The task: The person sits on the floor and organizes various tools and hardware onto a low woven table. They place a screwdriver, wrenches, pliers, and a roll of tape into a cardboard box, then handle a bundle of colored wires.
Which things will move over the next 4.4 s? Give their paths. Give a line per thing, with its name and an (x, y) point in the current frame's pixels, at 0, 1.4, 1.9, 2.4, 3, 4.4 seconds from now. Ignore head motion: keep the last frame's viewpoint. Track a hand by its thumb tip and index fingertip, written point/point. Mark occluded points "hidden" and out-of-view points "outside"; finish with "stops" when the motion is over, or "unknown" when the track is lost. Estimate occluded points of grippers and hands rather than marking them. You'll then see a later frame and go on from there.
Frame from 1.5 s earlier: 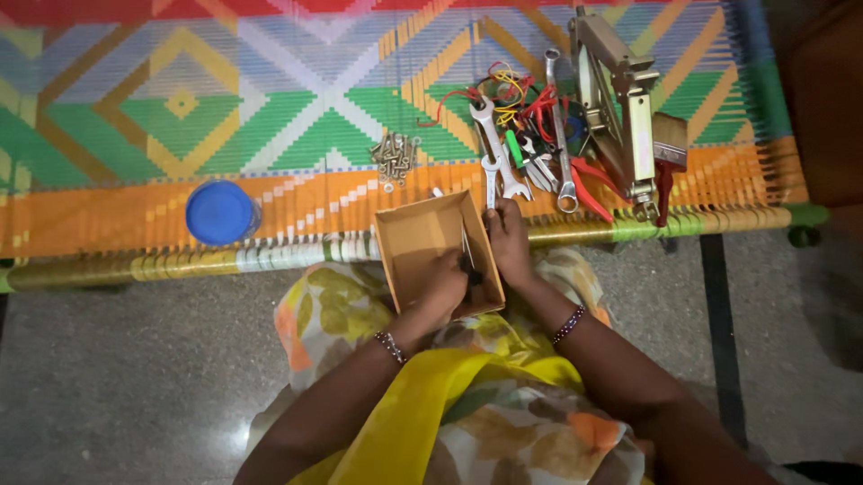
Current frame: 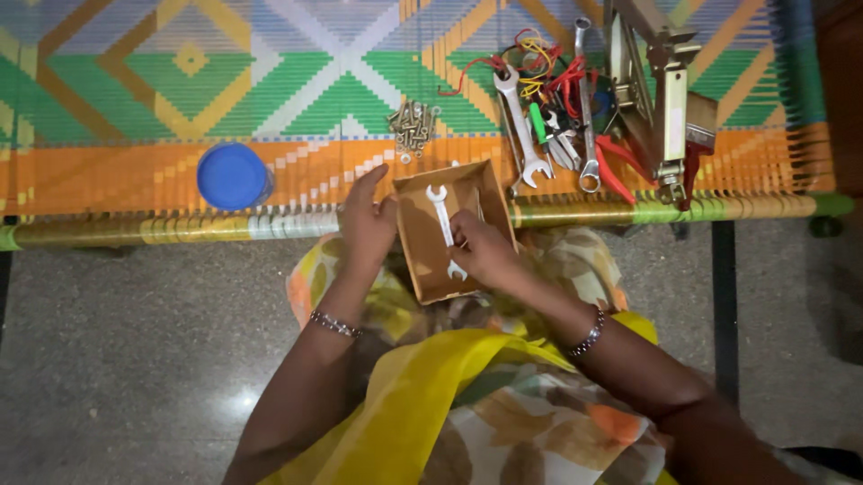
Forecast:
small silver open-end wrench: (446, 232) (424, 240) stops
small silver open-end wrench: (558, 148) (558, 145) (555, 148) (438, 246) (427, 250) (427, 250)
green-handled screwdriver: (541, 132) (541, 132) (541, 132) (541, 132) (541, 132) (472, 242)
left hand: (390, 195)/(383, 168) (419, 206)/(415, 162) (410, 199)/(418, 159) (404, 195)/(411, 159) (405, 198)/(408, 160) (406, 197)/(420, 172)
right hand: (448, 251)/(455, 232) (557, 163)/(569, 137) (552, 166)/(562, 163) (439, 251)/(444, 251) (449, 203)/(451, 196) (490, 235)/(471, 220)

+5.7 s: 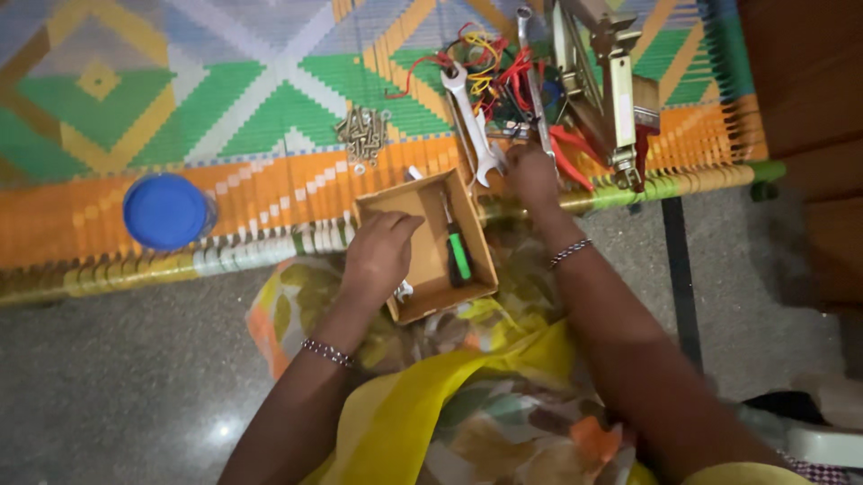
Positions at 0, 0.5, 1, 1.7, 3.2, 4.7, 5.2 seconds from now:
small silver open-end wrench: (502, 159) (496, 158) (490, 142) (395, 225) hidden (385, 256) (385, 256)
left hand: (404, 238)/(418, 220) (399, 231)/(414, 211) (351, 202)/(356, 181) (369, 210)/(374, 187) (386, 228)/(385, 187) (360, 206)/(363, 192) (359, 207)/(363, 198)
right hand: (502, 170)/(509, 164) (495, 170)/(508, 160) (486, 160)/(494, 131) (400, 230)/(400, 220) (500, 158)/(502, 155) (499, 155)/(499, 138) (506, 135)/(505, 121)

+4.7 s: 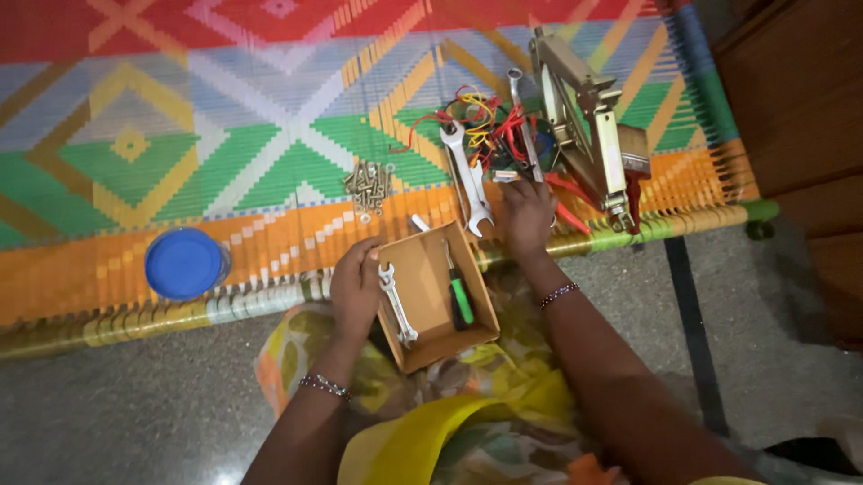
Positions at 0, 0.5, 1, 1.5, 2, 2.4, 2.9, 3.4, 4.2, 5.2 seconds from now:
small silver socket: (506, 175) (502, 172) (500, 163) (404, 268) (416, 250) (415, 252) (424, 251) stops
short black USB cable: hidden hidden hidden (519, 205) (519, 205) (519, 205) (519, 205) (506, 217) (480, 239) (415, 274)
left hand: (373, 253)/(376, 240) (372, 254)/(376, 245) (374, 253)/(377, 244) (367, 251)/(373, 239) (376, 254)/(376, 237) (379, 251)/(376, 240) (378, 247)/(378, 236) (376, 247)/(378, 236) (427, 274)/(428, 243) (378, 273)/(393, 263)
right hand: (503, 202)/(503, 186) (509, 182)/(507, 170) (500, 176)/(508, 166) (412, 283)/(405, 269) (432, 262)/(423, 245) (428, 263)/(425, 248) (395, 301)/(393, 289) (494, 197)/(497, 178) (482, 250)/(480, 213) (449, 316)/(440, 304)

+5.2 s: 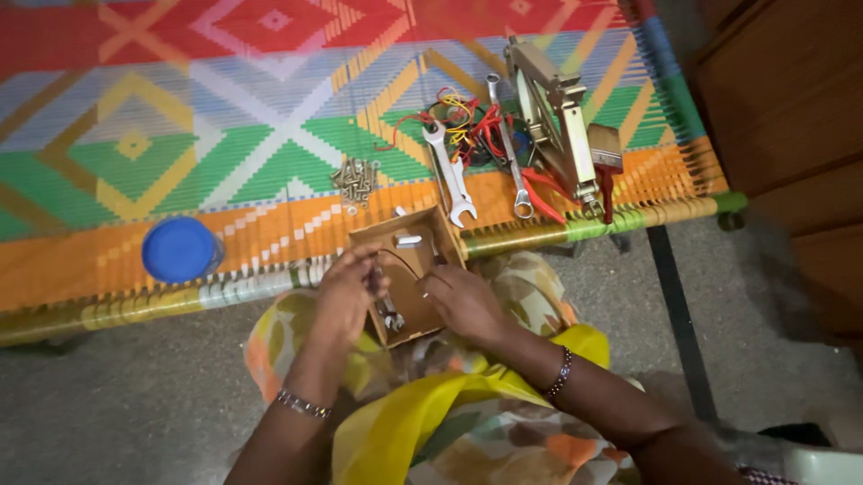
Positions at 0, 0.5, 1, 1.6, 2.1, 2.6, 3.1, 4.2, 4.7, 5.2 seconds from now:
short black USB cable: (399, 260) (419, 285) (416, 289) (409, 288) (423, 275) (419, 278) (420, 277) (420, 286) (424, 278) (425, 280)
left hand: (365, 260)/(380, 251) (409, 283)/(417, 278) (409, 275)/(419, 284) (417, 294)/(421, 285) (411, 274)/(415, 272) (417, 291)/(414, 287) (414, 280)/(410, 279) (410, 280)/(410, 275) (410, 278)/(416, 279) (414, 279)/(417, 289)
right hand: (430, 296)/(421, 284) (419, 296)/(430, 281) (426, 281)/(428, 268) (429, 275)/(430, 266) (425, 286)/(418, 264) (431, 275)/(426, 264) (428, 284)/(424, 270) (430, 290)/(420, 274) (434, 281)/(425, 269) (426, 284)/(424, 272)

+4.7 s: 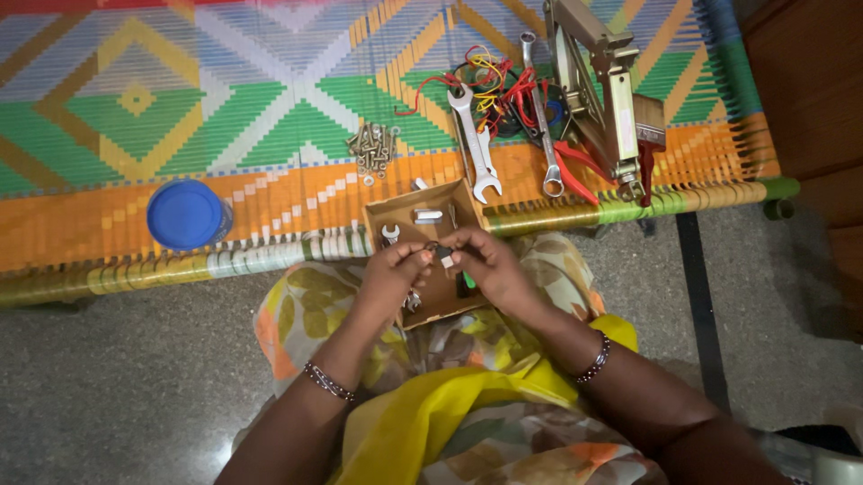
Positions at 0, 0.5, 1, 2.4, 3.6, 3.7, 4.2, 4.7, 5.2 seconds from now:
short black USB cable: (442, 253) (444, 256) (443, 260) (433, 264) (438, 265) (438, 265) (448, 257) (462, 287) hidden
left hand: (427, 253)/(433, 253) (431, 254)/(434, 264) (435, 256)/(432, 260) (429, 259)/(440, 261) (443, 271)/(440, 258) (442, 273)/(435, 263) (432, 259)/(430, 243) (393, 232)/(396, 211) (394, 236)/(399, 221)
right hand: (453, 257)/(444, 244) (446, 261)/(444, 247) (454, 264)/(449, 248) (441, 276)/(439, 257) (449, 253)/(454, 247) (449, 254)/(454, 248) (442, 266)/(443, 250) (467, 287)/(461, 283) (473, 287)/(468, 283)

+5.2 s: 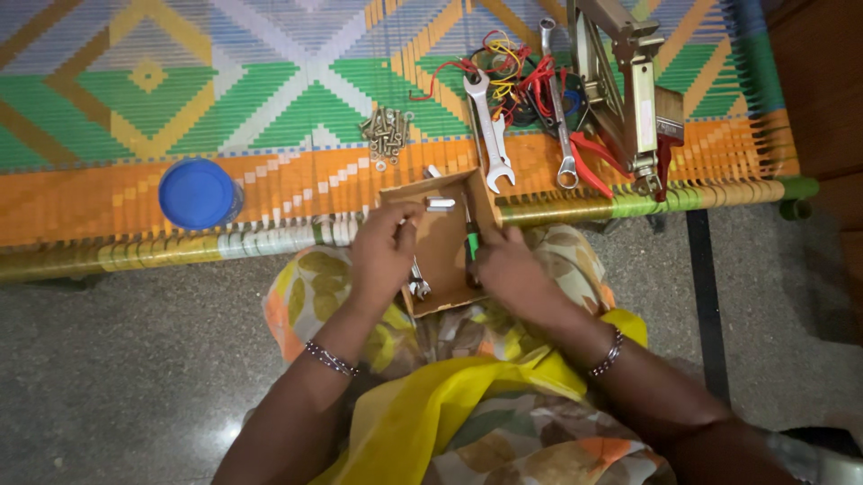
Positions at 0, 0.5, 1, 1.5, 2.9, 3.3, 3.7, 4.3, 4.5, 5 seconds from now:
green-handled screwdriver: (472, 240) (472, 252) (470, 256) (468, 260) (470, 222) stops
thin dark metal tool: hidden hidden hidden hidden hidden hidden hidden (489, 222) (444, 251) (435, 230)
left hand: (411, 222)/(416, 208) (442, 250)/(446, 241) (419, 228)/(425, 216) (402, 221)/(402, 190) (402, 222)/(403, 199) (402, 221)/(401, 200) (391, 219)/(399, 198) (387, 213)/(401, 196) stops
right hand: (486, 278)/(481, 273) (490, 252)/(475, 242) (470, 262)/(468, 254) (465, 246)/(454, 243) (531, 159)/(529, 141) (535, 145)/(539, 124) (544, 152)/(545, 144) (496, 230)/(484, 222) (448, 254)/(443, 249) (432, 213)/(430, 217)

